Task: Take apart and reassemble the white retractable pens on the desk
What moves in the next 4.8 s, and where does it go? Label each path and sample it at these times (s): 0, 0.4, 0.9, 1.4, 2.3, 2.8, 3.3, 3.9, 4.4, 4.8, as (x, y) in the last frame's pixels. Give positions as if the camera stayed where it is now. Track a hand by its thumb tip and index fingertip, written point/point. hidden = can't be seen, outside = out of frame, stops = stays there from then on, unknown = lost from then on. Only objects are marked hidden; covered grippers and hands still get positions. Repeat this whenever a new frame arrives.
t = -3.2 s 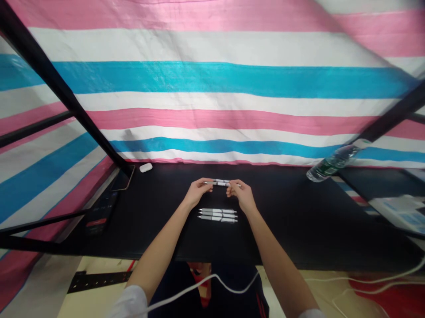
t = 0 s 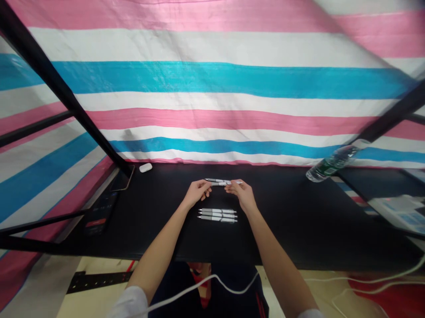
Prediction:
white retractable pen with grey grip: (223, 183) (224, 182) (245, 184) (247, 184) (240, 186) (226, 185) (222, 189) stops
left hand: (213, 182)/(212, 187) (214, 184)/(213, 185) (206, 177)/(208, 180) (206, 177)/(208, 181) (215, 186)/(217, 186) (214, 188)/(215, 186) (209, 189)/(212, 189) (208, 187)/(210, 187) (206, 182)/(207, 184) (208, 181)/(209, 186)
right hand: (231, 180)/(231, 183) (233, 179)/(232, 180) (256, 176)/(254, 174) (267, 176)/(260, 184) (258, 175)/(255, 185) (231, 181)/(231, 184) (230, 190)/(233, 190) (233, 188)/(236, 190) (226, 193)/(228, 195) (219, 209)/(219, 207)

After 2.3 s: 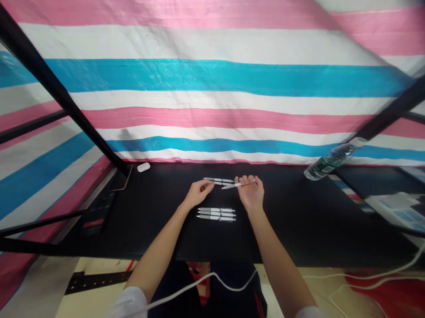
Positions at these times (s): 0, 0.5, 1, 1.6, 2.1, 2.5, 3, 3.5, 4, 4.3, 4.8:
white retractable pen with grey grip: (238, 185) (224, 184) (220, 188) stops
white retractable pen with grey grip: (216, 209) (216, 209) (216, 209) (216, 209) (216, 209) (216, 208) (220, 191) (218, 182) stops
left hand: (213, 185)/(215, 185) (212, 187)/(213, 185) (208, 188)/(210, 188) (206, 186)/(208, 186) (204, 181)/(206, 184) (206, 181)/(207, 186) (211, 185)/(211, 188) (208, 181)/(209, 179) (206, 178)/(207, 184) (208, 181)/(208, 180) (207, 180)/(208, 184)
right hand: (256, 174)/(253, 184) (230, 180)/(229, 183) (229, 189)/(231, 189) (231, 187)/(234, 188) (225, 192)/(227, 194) (217, 208)/(218, 206) (222, 191)/(222, 192) (229, 183)/(228, 181) (229, 182)/(228, 181) stops

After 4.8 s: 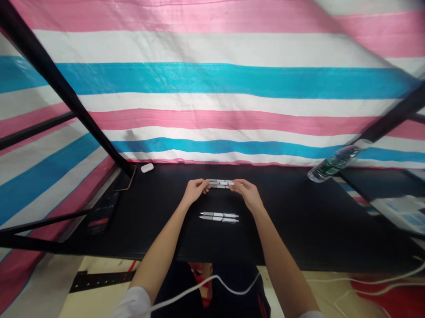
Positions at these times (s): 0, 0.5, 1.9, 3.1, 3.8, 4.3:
white retractable pen with grey grip: (221, 183) (221, 182) (214, 184) (212, 186) (206, 187) (210, 198)
white pen barrel: hidden hidden (230, 190) (229, 191) (239, 185) (245, 191)
left hand: (210, 181)/(211, 185) (212, 184)/(212, 179) (209, 181)/(208, 179) (213, 189)/(215, 186) (213, 190)/(212, 191) (214, 199)/(213, 198)
right hand: (235, 181)/(234, 181) (235, 181)/(234, 181) (228, 191)/(224, 188) (229, 191)/(223, 189) (239, 187)/(235, 185) (243, 190)/(240, 188)

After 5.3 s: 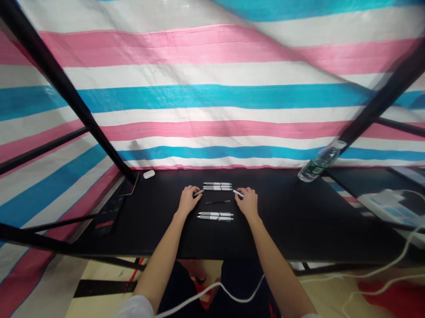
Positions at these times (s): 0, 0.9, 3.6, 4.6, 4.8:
white earbud case: (149, 174) (150, 173) (148, 184) stops
left hand: (200, 193)/(200, 192) (150, 174)/(147, 171) (132, 175)/(131, 172) unknown

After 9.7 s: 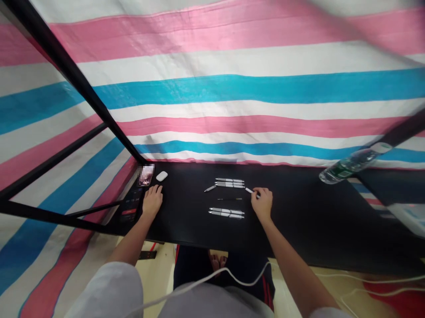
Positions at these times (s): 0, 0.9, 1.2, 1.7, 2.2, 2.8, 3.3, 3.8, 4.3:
left hand: (160, 193)/(163, 186) (160, 193)/(163, 187) (159, 193)/(162, 186) (154, 191)/(146, 182) (153, 186)/(145, 181) stops

